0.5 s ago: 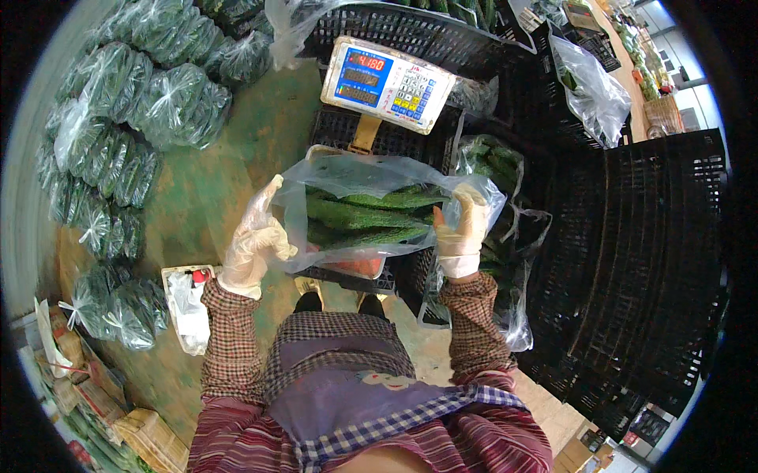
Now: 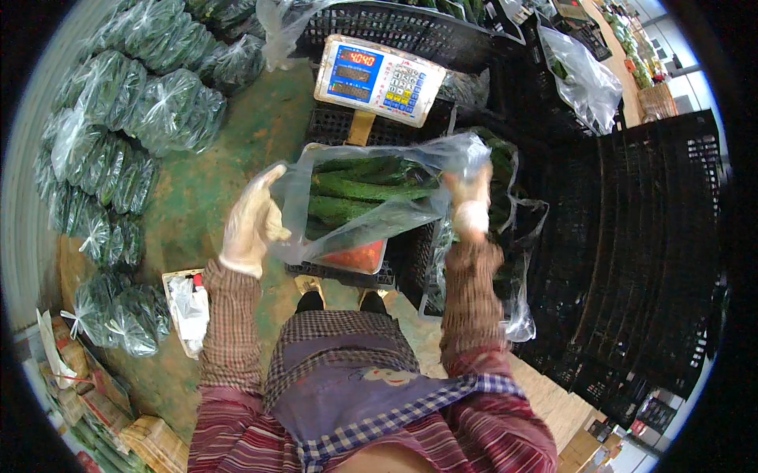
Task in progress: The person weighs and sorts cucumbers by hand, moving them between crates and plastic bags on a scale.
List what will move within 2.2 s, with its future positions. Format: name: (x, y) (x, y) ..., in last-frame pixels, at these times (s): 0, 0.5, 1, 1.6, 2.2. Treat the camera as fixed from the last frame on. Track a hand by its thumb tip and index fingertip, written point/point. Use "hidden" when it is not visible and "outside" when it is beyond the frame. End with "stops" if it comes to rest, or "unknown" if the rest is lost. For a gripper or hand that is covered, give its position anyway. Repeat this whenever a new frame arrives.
clear plastic bag of cucumbers: (367, 201) (354, 197) (380, 208) (361, 211) (355, 211)
left hand: (254, 181)/(269, 165) (233, 183)/(238, 201) (245, 206)/(259, 219) (256, 219)/(268, 225) (260, 217)/(270, 221)
right hand: (444, 174)/(470, 147) (447, 185)/(438, 183) (489, 217)/(486, 205) (476, 265)/(489, 252) (486, 265)/(492, 250)

